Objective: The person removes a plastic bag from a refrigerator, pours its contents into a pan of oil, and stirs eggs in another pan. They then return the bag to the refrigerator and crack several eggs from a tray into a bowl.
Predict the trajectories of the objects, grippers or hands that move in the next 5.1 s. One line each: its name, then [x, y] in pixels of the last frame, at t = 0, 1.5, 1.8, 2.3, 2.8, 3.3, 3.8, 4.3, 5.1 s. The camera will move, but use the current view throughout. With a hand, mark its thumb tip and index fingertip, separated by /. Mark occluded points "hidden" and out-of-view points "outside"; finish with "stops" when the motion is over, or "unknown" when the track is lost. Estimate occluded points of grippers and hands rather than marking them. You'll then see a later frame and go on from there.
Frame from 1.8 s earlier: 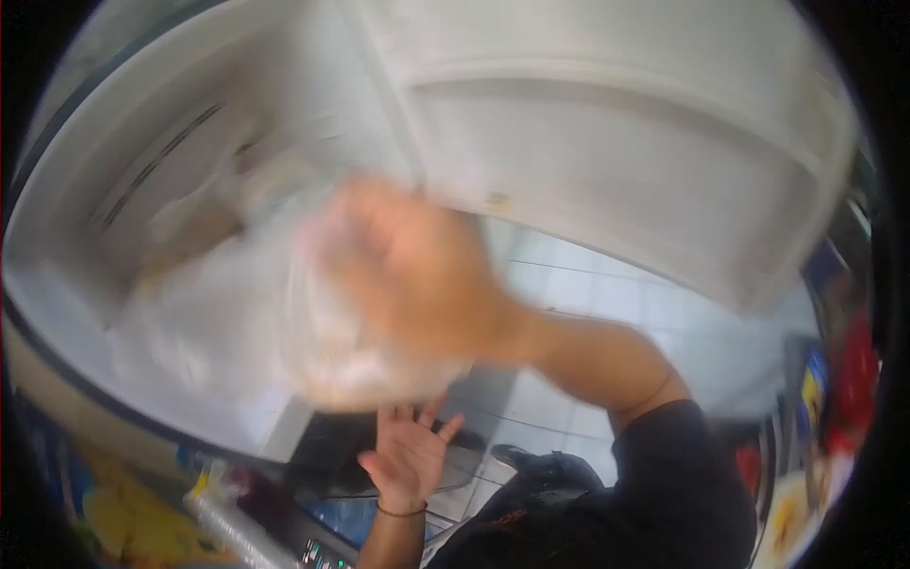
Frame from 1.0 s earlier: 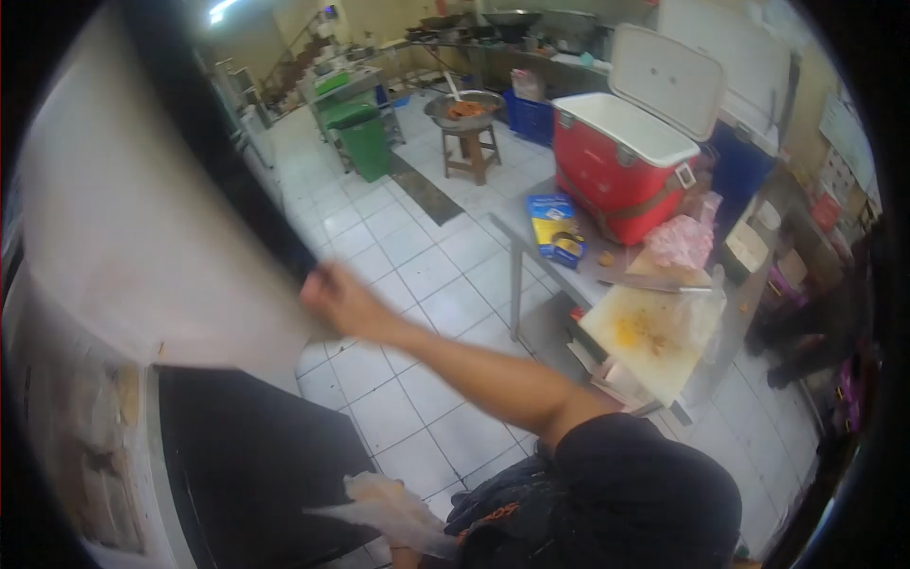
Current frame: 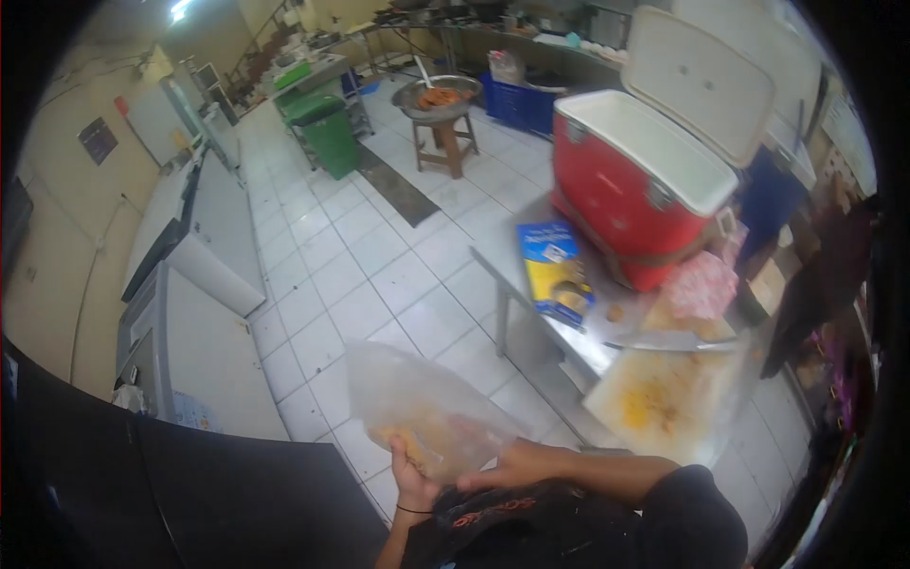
clear plastic bag of nuggets: [427, 420] [278, 172] [286, 142] [253, 214] [236, 184] [225, 164] [229, 142] [233, 126] [231, 118]
left hand: [388, 440]/[415, 418] [267, 178]/[275, 184] [275, 145]/[278, 149] [265, 211]/[258, 217] [245, 197]/[244, 201] [226, 163]/[225, 168] [223, 164]/[221, 169] [229, 127]/[230, 131] [228, 118]/[229, 120]
right hand: [465, 479]/[454, 424] [373, 142]/[376, 141] [446, 194]/[450, 196] [340, 123]/[342, 122] [310, 148]/[314, 150] [280, 139]/[282, 142] [264, 121]/[266, 123] [276, 125]/[278, 127] [262, 108]/[264, 108]

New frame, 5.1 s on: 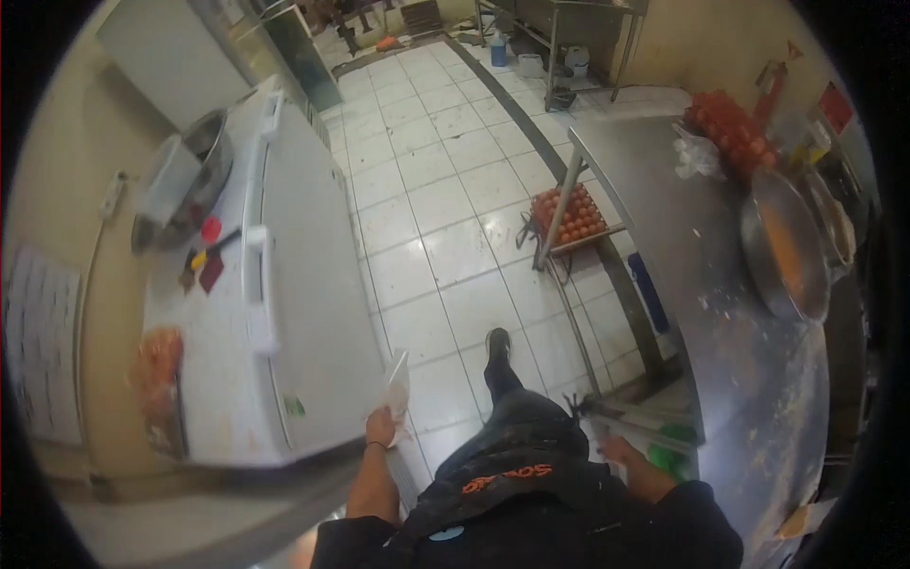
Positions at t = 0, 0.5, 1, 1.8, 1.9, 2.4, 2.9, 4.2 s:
clear plastic bag of nuggets: [397, 391] [338, 290] [428, 93] [578, 12] [610, 12] [684, 21] [723, 33] [835, 120]
left hand: [386, 406]/[389, 412] [349, 295]/[343, 302] [421, 94]/[414, 102] [571, 2]/[563, 5] outside/[596, 3] [678, 8]/[678, 14] [715, 27]/[719, 32] [832, 121]/[834, 125]
right hand: [593, 447]/[594, 439] [489, 144]/[486, 144] [554, 140]/[554, 143] outside outside/[613, 9] [681, 25]/[692, 34] [721, 33]/[726, 39] [832, 113]/[832, 116]

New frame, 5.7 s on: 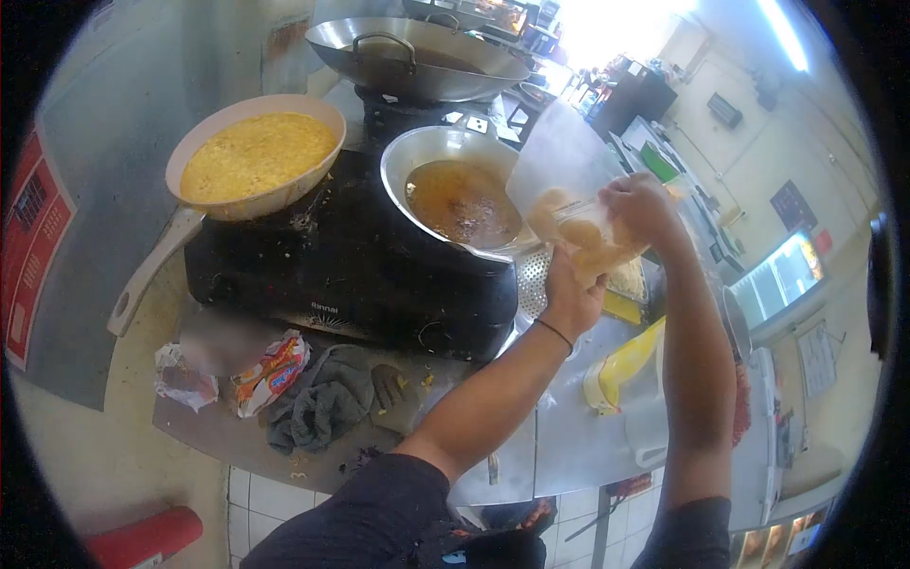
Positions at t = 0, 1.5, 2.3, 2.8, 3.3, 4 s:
clear plastic bag of nuggets: [576, 211] [587, 237] [581, 239] [592, 251] stops
right hand: [607, 210]/[603, 207] [597, 197]/[604, 206] [585, 205]/[577, 181] [565, 207]/[563, 204] [568, 214]/[560, 217] [554, 217]/[570, 211]

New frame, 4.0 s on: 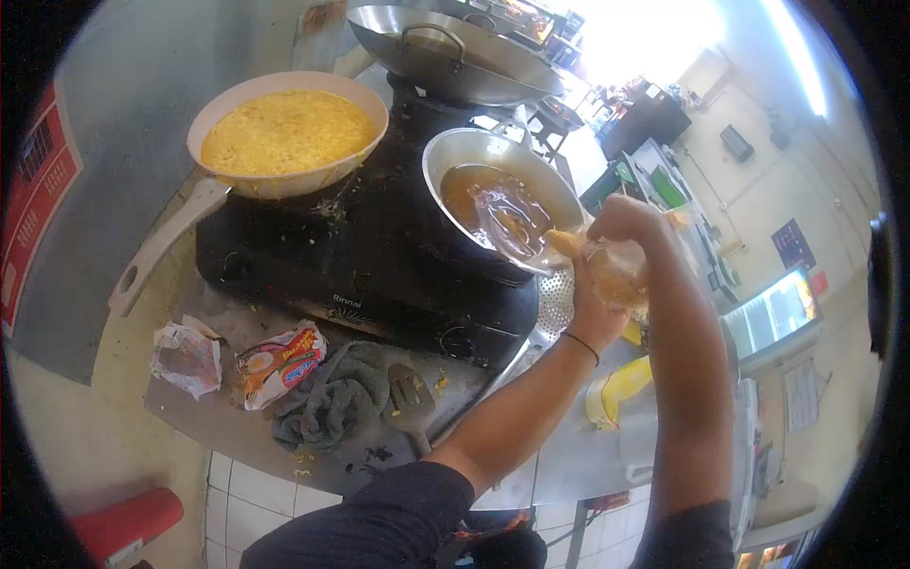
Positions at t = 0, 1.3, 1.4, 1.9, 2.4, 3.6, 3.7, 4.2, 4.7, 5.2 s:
clear plastic bag of nuggets: [617, 272] [647, 417] [636, 448] [598, 452] [561, 464] stops
grey slotted spatula: [414, 415] [414, 415] [414, 415] [414, 415] [423, 461] [270, 145] [268, 152] [318, 117] [364, 77] [312, 127]
left hand: [602, 252]/[614, 240] [631, 418]/[635, 403] [606, 458]/[605, 424] [447, 511]/[431, 483] [131, 417]/[132, 389] [163, 225]/[182, 229] [167, 231]/[186, 231] [166, 234]/[185, 228] [168, 248]/[188, 229] [175, 267]/[199, 232]
right hand: [590, 237]/[603, 232] [692, 375]/[691, 381] [676, 426]/[679, 436] [576, 475]/[582, 459] [469, 505]/[477, 484] [262, 97]/[278, 101] [263, 142]/[280, 143] [337, 134]/[348, 121] [378, 85]/[389, 91] [316, 117]/[331, 124]

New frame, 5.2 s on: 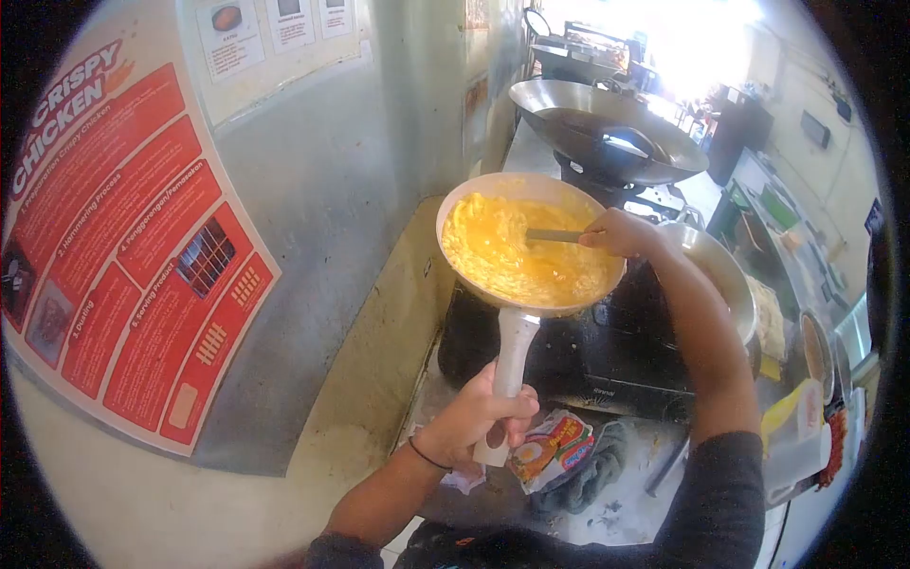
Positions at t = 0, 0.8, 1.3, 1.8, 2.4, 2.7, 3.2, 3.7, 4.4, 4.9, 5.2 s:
grey slotted spatula: [555, 236] [595, 295] [619, 230] [548, 271] [619, 222] [589, 259] [593, 207] [587, 210] [512, 227] [550, 266] [497, 243]
left hand: [536, 409]/[529, 366] [534, 400]/[528, 370] [530, 392]/[530, 368] [540, 399]/[537, 378] [543, 397]/[538, 377] [540, 401]/[530, 387] [541, 396]/[536, 376] stops
right hand: [586, 240]/[591, 242] [665, 319]/[660, 318] [700, 233]/[696, 235] [590, 307]/[595, 306] [675, 193]/[675, 184] [619, 262]/[625, 250] [638, 200]/[639, 197] [619, 226]/[623, 226] [588, 223]/[578, 211] [623, 227]/[615, 223] [556, 254]/[553, 244]

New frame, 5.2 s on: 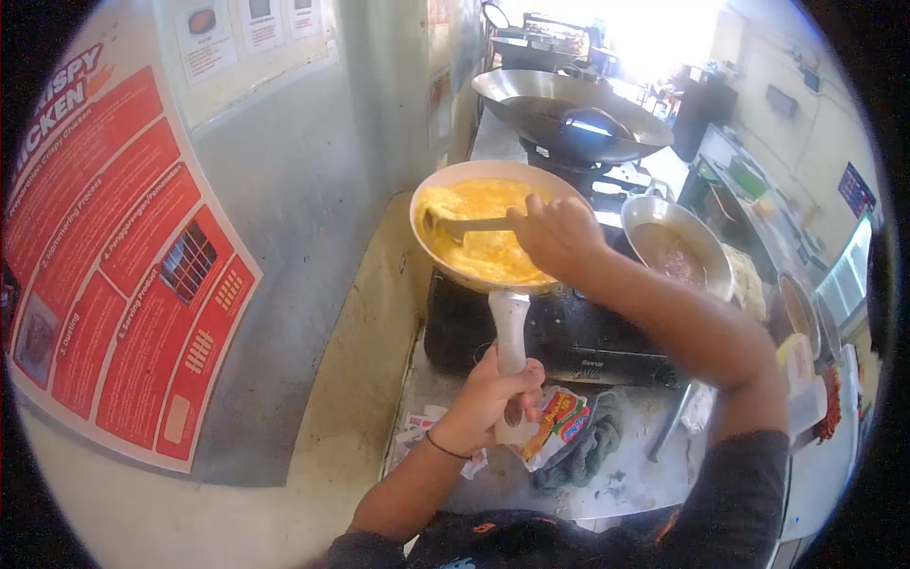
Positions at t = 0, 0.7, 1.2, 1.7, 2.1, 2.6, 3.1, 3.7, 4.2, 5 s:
grey slotted spatula: [473, 225] [538, 250] [573, 241] [534, 243] [577, 232] [614, 285] [640, 299] [723, 383] [675, 343] [739, 373]
beige frying pan with eggs: [498, 228] [500, 229] [499, 227] [499, 225] [502, 227] [512, 228] [512, 233] [536, 238] stops
left hand: [542, 373]/[530, 351] [538, 370]/[531, 350] [534, 371]/[531, 347] [537, 371]/[532, 346] [533, 372]/[530, 344] [532, 368]/[538, 346] [501, 357]/[535, 353] [430, 524]/[436, 499] [528, 531]/[510, 507] unknown
right hand: [532, 229]/[528, 221] [604, 267]/[608, 270] [659, 233]/[671, 237] [585, 272]/[596, 273] [642, 284]/[648, 273] [634, 360]/[643, 350] [638, 369]/[629, 377] [652, 414]/[643, 401] [630, 370]/[637, 358] outside

